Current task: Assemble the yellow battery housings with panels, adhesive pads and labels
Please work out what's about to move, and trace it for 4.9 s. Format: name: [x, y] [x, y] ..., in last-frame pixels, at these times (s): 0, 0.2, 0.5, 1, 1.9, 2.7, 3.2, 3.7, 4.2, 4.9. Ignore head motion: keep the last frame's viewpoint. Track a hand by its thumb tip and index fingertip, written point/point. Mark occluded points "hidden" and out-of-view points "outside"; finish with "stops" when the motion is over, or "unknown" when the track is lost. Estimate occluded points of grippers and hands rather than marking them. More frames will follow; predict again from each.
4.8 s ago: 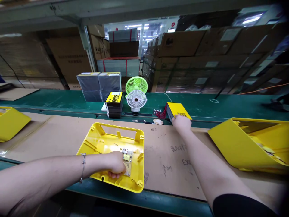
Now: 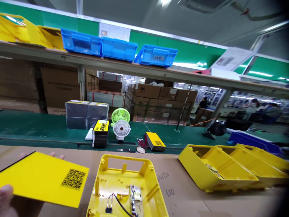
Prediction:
yellow plastic housing: [126, 190] [126, 190] [126, 190] [126, 190] [133, 199] [133, 201] [140, 207] [129, 184] [130, 181] [130, 180]
yellow QR code panel with wire: hidden [80, 170] [127, 168] [126, 150] [121, 163] [131, 165] [128, 166] [127, 167] [128, 169] [128, 172]

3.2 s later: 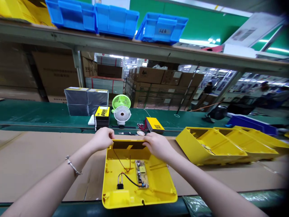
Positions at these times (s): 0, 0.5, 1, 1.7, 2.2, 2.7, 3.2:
yellow plastic housing: [138, 173] [128, 156] [130, 155] [129, 155] [129, 155] [129, 156] [127, 159]
yellow and black printed label: [103, 112] [103, 112] [103, 112] [103, 112] [104, 111] [102, 107] [129, 150]
left hand: [110, 143]/[113, 142] [107, 162]/[116, 145] [118, 134]/[116, 134] [117, 134]/[116, 136] [108, 120]/[103, 111] [94, 112]/[96, 110] [111, 125]/[110, 116]
right hand: [145, 141]/[145, 143] [149, 160]/[152, 159] [139, 136]/[138, 134] [140, 134]/[139, 135] [139, 136]/[137, 133] [138, 137]/[139, 135] [144, 131]/[142, 132]

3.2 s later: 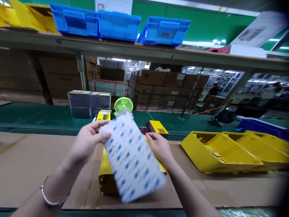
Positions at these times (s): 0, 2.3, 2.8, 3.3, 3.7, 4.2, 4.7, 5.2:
yellow plastic housing: [129, 167] [134, 169] [134, 169] [134, 169] [134, 169] [134, 169] [134, 169] [133, 163]
yellow and black printed label: [131, 158] [133, 177] [99, 149] [118, 165] [137, 154] [135, 152] [134, 153] [132, 153]
white 3M backing paper: [131, 158] [132, 189] hidden hidden hidden hidden hidden hidden
left hand: [112, 131]/[111, 121] [120, 162]/[147, 168] [81, 134]/[103, 124] [96, 142]/[117, 131] [131, 179]/[126, 134] [131, 172]/[129, 145] [132, 174]/[130, 144] [114, 161]/[112, 138]
right hand: [147, 137]/[145, 137] [153, 165]/[152, 167] unknown

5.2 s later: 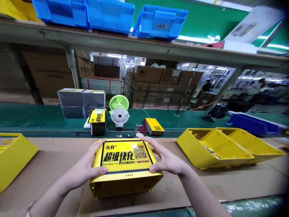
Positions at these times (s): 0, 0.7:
left hand: [106, 167]/[105, 140] [132, 171]/[127, 141]
right hand: [151, 170]/[143, 138] [121, 162]/[119, 140]

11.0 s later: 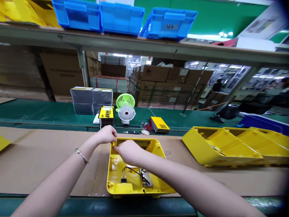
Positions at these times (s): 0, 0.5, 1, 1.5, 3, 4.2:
yellow plastic housing: [138, 168] [140, 168] [136, 148] [134, 155] [135, 158] [129, 149]
yellow QR code panel with wire: [135, 143] [132, 144] [136, 134] [133, 144] [133, 149] [125, 140]
yellow and black printed label: [107, 112] [107, 112] [107, 112] [107, 112] [130, 119] [133, 168]
white 3M backing paper: hidden hidden hidden hidden [129, 119] [133, 168]
left hand: [115, 141]/[117, 140] [115, 142]/[117, 140] [109, 143]/[117, 143] [126, 140]/[121, 129] [110, 108]/[108, 102] [124, 145]/[147, 148]
right hand: [123, 153]/[116, 151] [143, 140]/[141, 135] [156, 147]/[153, 147] [145, 149]/[145, 128] [146, 129]/[144, 131] [152, 151]/[149, 149]

